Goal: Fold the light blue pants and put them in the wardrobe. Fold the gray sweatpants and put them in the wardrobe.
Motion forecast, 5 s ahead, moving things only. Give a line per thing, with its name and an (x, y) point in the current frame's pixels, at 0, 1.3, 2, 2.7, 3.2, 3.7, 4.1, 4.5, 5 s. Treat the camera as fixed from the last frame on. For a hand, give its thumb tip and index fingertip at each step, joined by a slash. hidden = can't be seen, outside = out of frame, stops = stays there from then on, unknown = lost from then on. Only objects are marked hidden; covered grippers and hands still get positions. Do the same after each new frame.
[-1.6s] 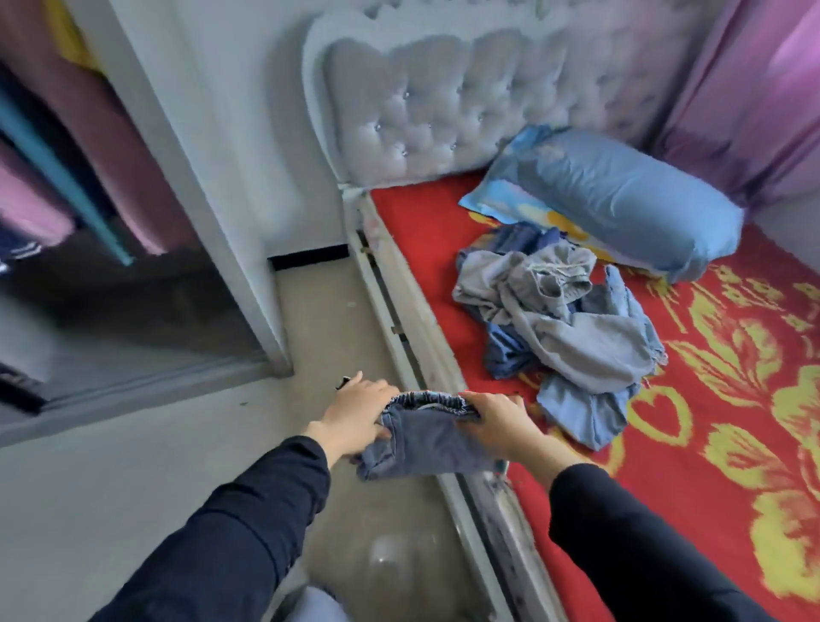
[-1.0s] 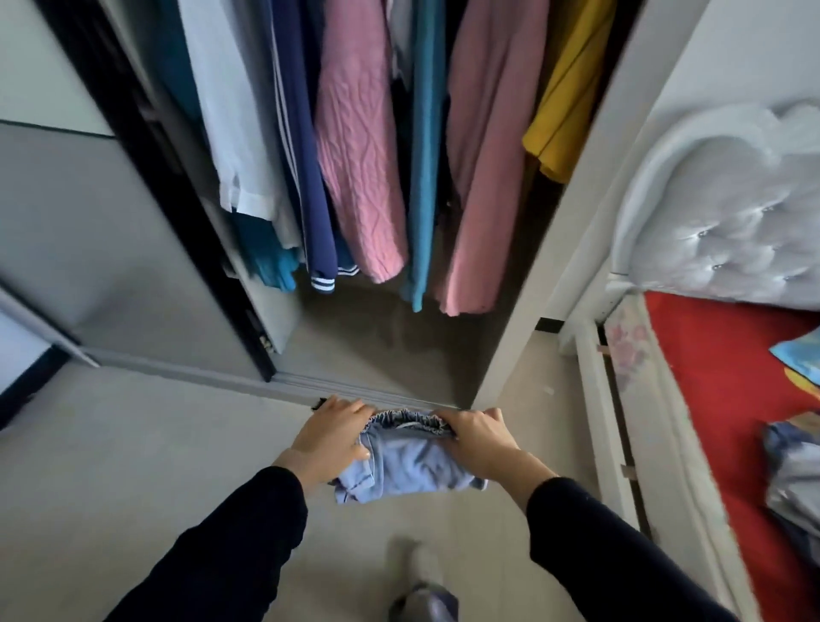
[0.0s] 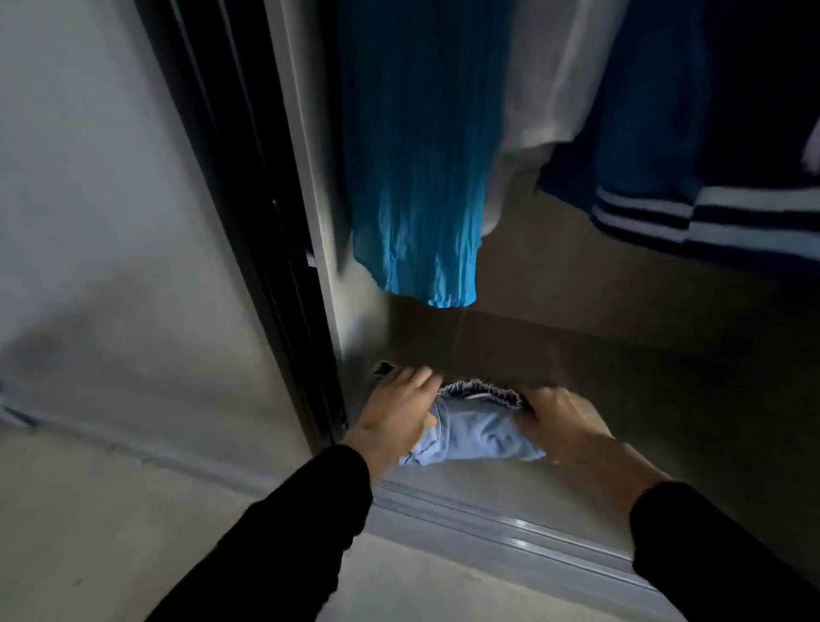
folded light blue pants: (471, 426) (448, 349) (460, 327) (460, 327) hidden hidden hidden hidden hidden
left hand: (436, 412)/(440, 377) (423, 377)/(437, 342) (460, 397)/(453, 373) unknown
right hand: (518, 411)/(501, 389) (466, 398)/(481, 360) (490, 425)/(509, 379) unknown

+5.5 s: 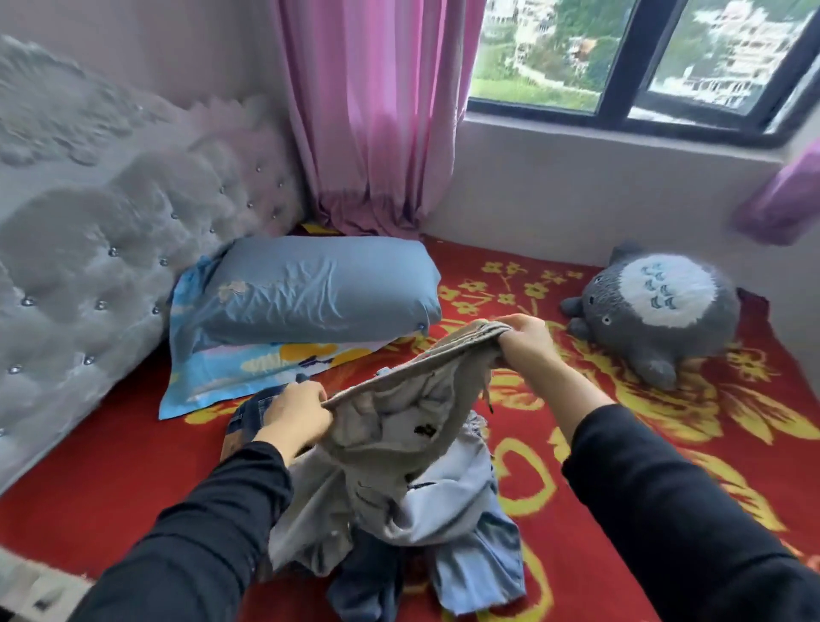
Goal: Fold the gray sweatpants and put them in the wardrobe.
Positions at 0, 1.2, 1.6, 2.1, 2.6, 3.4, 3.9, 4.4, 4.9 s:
gray sweatpants: (391, 442) outside (674, 494) (699, 414) (677, 500) (668, 599) (652, 561) (651, 543) (660, 538)
left hand: (316, 413)/(326, 407) (770, 210)/(804, 170) (578, 511)/(578, 502) (633, 358)/(641, 335) (599, 557)/(599, 545) outside (571, 478)/(557, 463) (569, 449)/(576, 454) (577, 433)/(558, 423)
right hand: (507, 344)/(486, 331) outside (812, 609)/outside outside outside/(808, 607) outside (656, 497)/(654, 484) (666, 467)/(657, 467) (698, 470)/(704, 467)

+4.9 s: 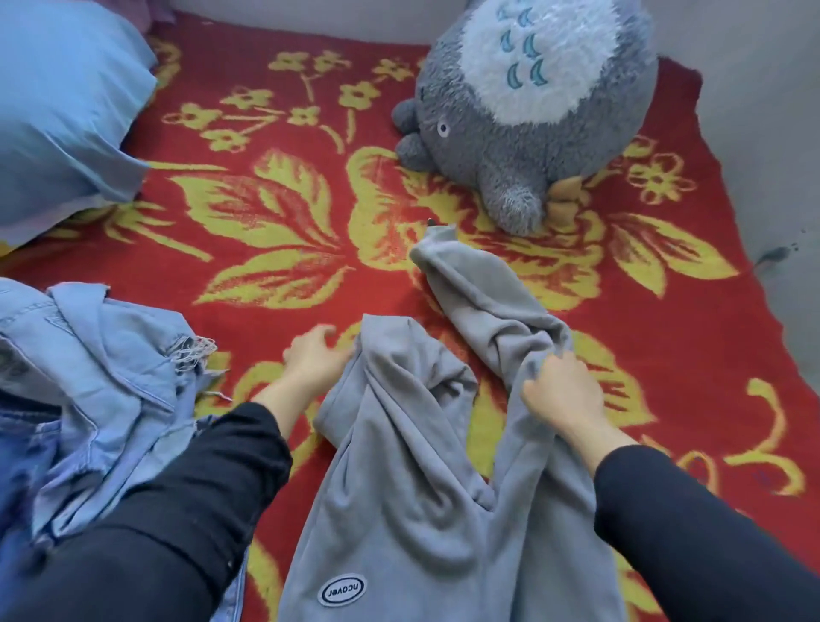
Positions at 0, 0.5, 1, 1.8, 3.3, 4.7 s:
gray sweatpants: (461, 500) (439, 476) (441, 458) (466, 482) (462, 496) (450, 600)
left hand: (352, 345)/(333, 329) (315, 304)/(328, 307) (335, 286)/(317, 250) (422, 341)/(430, 329) (388, 472)/(352, 430) (307, 617)/(287, 576)
right hand: (540, 375)/(553, 363) (448, 366)/(459, 360) (437, 366)/(429, 350) (540, 362)/(553, 359) (586, 511)/(614, 500) (478, 585)/(489, 530)

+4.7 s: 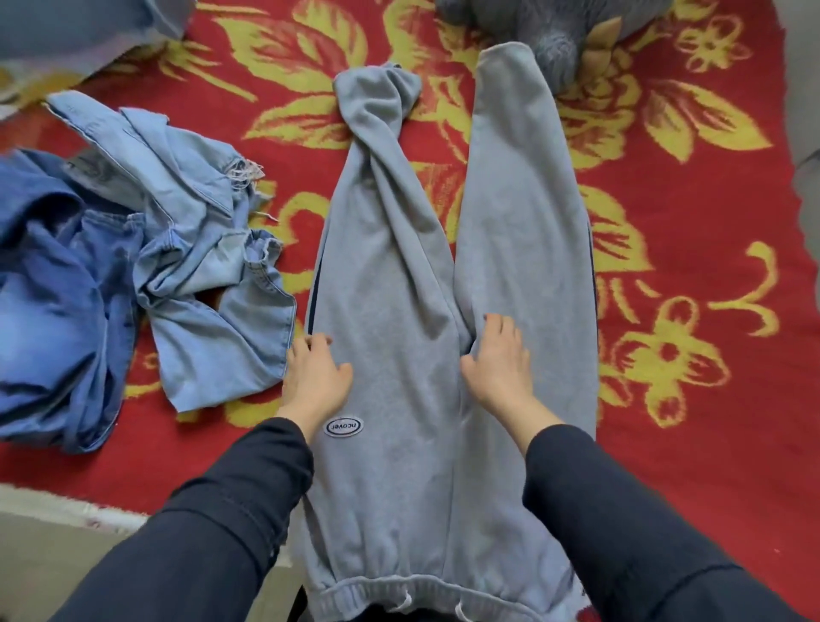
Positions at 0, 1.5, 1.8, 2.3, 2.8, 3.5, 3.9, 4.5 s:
gray sweatpants: (451, 372) (443, 234) (449, 264) (452, 268) (458, 269) (440, 325) (434, 351) (396, 332)
left hand: (340, 363)/(325, 340) (354, 84)/(353, 68) (374, 138)/(350, 94) (426, 167)/(425, 143) (461, 185)/(458, 175) (597, 419)/(559, 404) (576, 458)/(558, 467) (310, 416)/(316, 421)
right hand: (474, 351)/(487, 318) (450, 42)/(451, 67) (469, 107)/(477, 91) (501, 159)/(502, 160) (549, 120)/(550, 123) (585, 287)/(577, 292) (572, 324)/(573, 316) (403, 352)/(401, 355)

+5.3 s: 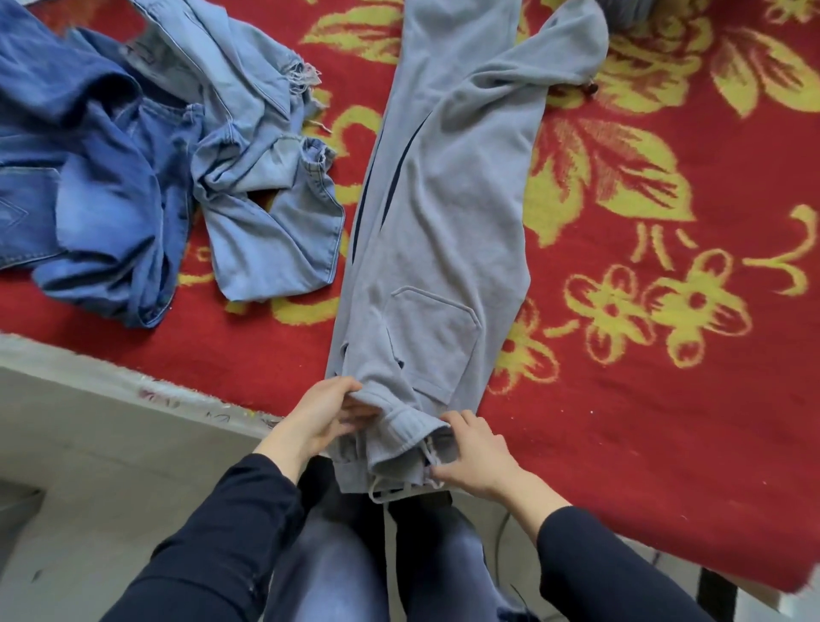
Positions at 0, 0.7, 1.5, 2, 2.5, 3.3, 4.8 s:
gray sweatpants: (442, 250) (440, 257) (442, 262) (448, 261) (436, 230) (449, 185) (434, 223)
left hand: (359, 390)/(370, 394) (391, 423)/(390, 419) (342, 409)/(334, 410) (370, 286)/(372, 278) (346, 255)/(340, 257) (411, 124)/(398, 95) (373, 147)/(367, 148)
right hand: (430, 474)/(439, 434) (456, 483)/(449, 477) (465, 349)/(484, 331) (410, 205)/(418, 205) (371, 169)/(372, 176) (511, 15)/(514, 13) (473, 196)/(493, 167)

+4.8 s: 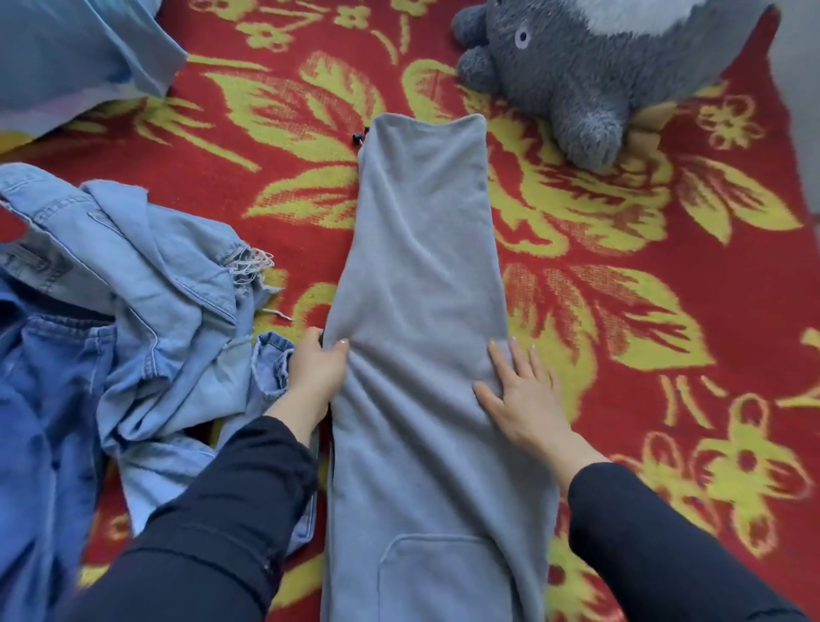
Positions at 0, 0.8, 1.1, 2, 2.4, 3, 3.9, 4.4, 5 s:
gray sweatpants: (429, 404) (440, 507) outside (449, 412) (455, 375) (444, 365) outside (480, 536) (475, 568)
left hand: (347, 337)/(339, 335) outside outside (372, 302)/(381, 311) (389, 202)/(383, 211) (434, 529)/(424, 444) outside (412, 430)/(402, 422) (443, 502)/(422, 487)
right hand: (477, 380)/(492, 338) outside outside (547, 335)/(528, 330) (521, 240)/(509, 242) (490, 532)/(488, 433) outside (532, 438)/(524, 418) (496, 489)/(488, 446)

